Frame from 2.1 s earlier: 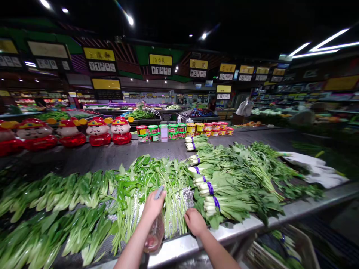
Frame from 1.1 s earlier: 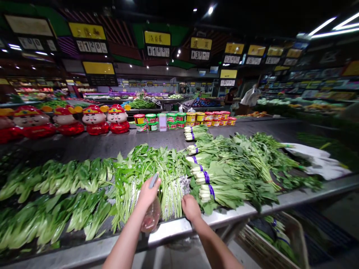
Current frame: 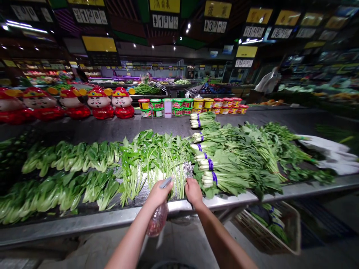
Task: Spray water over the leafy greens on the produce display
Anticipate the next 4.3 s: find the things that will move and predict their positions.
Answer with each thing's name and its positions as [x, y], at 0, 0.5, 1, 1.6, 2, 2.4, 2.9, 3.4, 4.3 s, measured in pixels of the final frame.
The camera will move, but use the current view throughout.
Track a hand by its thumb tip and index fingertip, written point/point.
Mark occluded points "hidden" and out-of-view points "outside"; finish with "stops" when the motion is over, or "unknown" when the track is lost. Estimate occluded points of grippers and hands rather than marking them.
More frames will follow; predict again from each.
clear pink spray bottle with grey nozzle: [158, 217] [153, 230] [151, 233] [154, 206] [154, 202] [146, 201] [142, 210] [145, 233] [151, 245]
left hand: [173, 183]/[173, 189] [172, 195]/[169, 203] [168, 196]/[167, 201] [166, 172]/[166, 173] [163, 168]/[163, 173] [156, 167]/[155, 170] [154, 174]/[154, 180] [158, 194]/[156, 203] [165, 204]/[165, 210]

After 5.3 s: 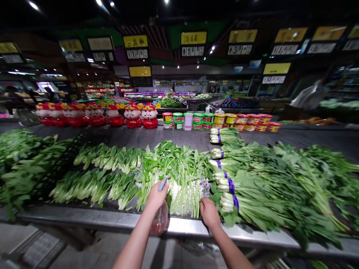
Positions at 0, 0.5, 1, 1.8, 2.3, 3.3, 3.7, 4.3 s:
clear pink spray bottle with grey nozzle: [160, 217] [148, 211] [135, 215] [126, 226] [127, 235] [130, 213] [125, 213] [119, 209]
left hand: [169, 182]/[169, 187] [159, 176]/[159, 181] [149, 182]/[149, 189] [146, 192]/[148, 196] [148, 204]/[150, 207] [146, 182]/[149, 185] [142, 181]/[145, 183] [133, 177]/[137, 177]
right hand: [204, 203]/[200, 202] [204, 203]/[199, 203] [185, 199]/[182, 196] [184, 201]/[181, 199] stops

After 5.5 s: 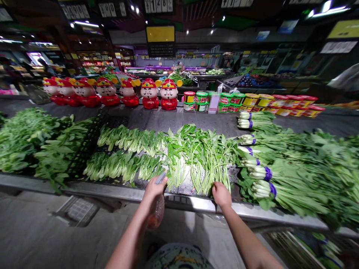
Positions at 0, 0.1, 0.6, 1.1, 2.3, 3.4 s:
clear pink spray bottle with grey nozzle: [157, 210] [156, 212] [155, 222] [153, 219] [142, 195] [112, 199]
right hand: [215, 186]/[213, 186] [215, 186]/[213, 186] [215, 186]/[213, 186] [214, 185]/[211, 184] [178, 181]/[176, 180] [178, 181]/[178, 183]

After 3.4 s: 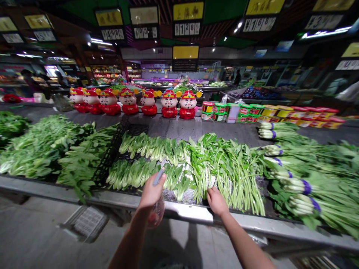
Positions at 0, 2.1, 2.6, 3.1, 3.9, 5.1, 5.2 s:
clear pink spray bottle with grey nozzle: [156, 210] [172, 238] [162, 204] [158, 196] [149, 195] [132, 193] [130, 193]
left hand: [165, 175]/[166, 173] [181, 196]/[178, 202] [171, 172]/[170, 175] [166, 165]/[166, 168] [156, 164]/[157, 168] [138, 162]/[140, 165] [136, 161]/[138, 165]
right hand: [208, 193]/[207, 194] [209, 195]/[206, 196] [197, 191]/[194, 191] [185, 189]/[186, 194] stops

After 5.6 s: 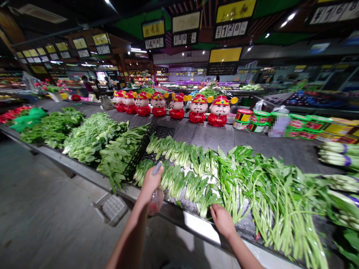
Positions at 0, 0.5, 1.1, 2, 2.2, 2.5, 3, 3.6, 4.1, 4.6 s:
clear pink spray bottle with grey nozzle: [155, 199] [148, 196] [140, 195] [132, 186] [130, 187] [125, 197] [117, 212] [114, 226] [119, 231] [131, 232]
left hand: [163, 167]/[162, 174] [157, 165]/[157, 170] [151, 164]/[150, 171] [143, 158]/[143, 162] [141, 159]/[141, 163] [137, 167]/[138, 169] [130, 180]/[130, 185] [129, 190]/[128, 195] [136, 193]/[136, 198] unknown
right hand: [211, 206]/[211, 213] [202, 203]/[203, 209] [177, 198]/[178, 200] stops

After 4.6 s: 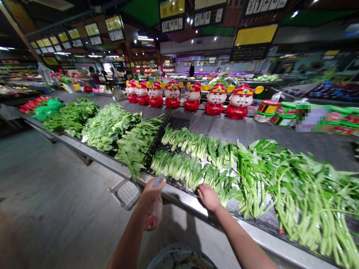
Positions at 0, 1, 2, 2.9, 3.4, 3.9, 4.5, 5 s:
clear pink spray bottle with grey nozzle: [159, 216] [180, 218] [190, 227] [210, 233] [221, 238] [229, 252] [239, 255] outside
right hand: [199, 189]/[199, 192] [226, 197]/[222, 196] [226, 198]/[223, 198] [247, 204]/[243, 207] [249, 205]/[245, 207] [250, 207]/[245, 206] [285, 218]/[281, 223] [286, 219]/[282, 224]

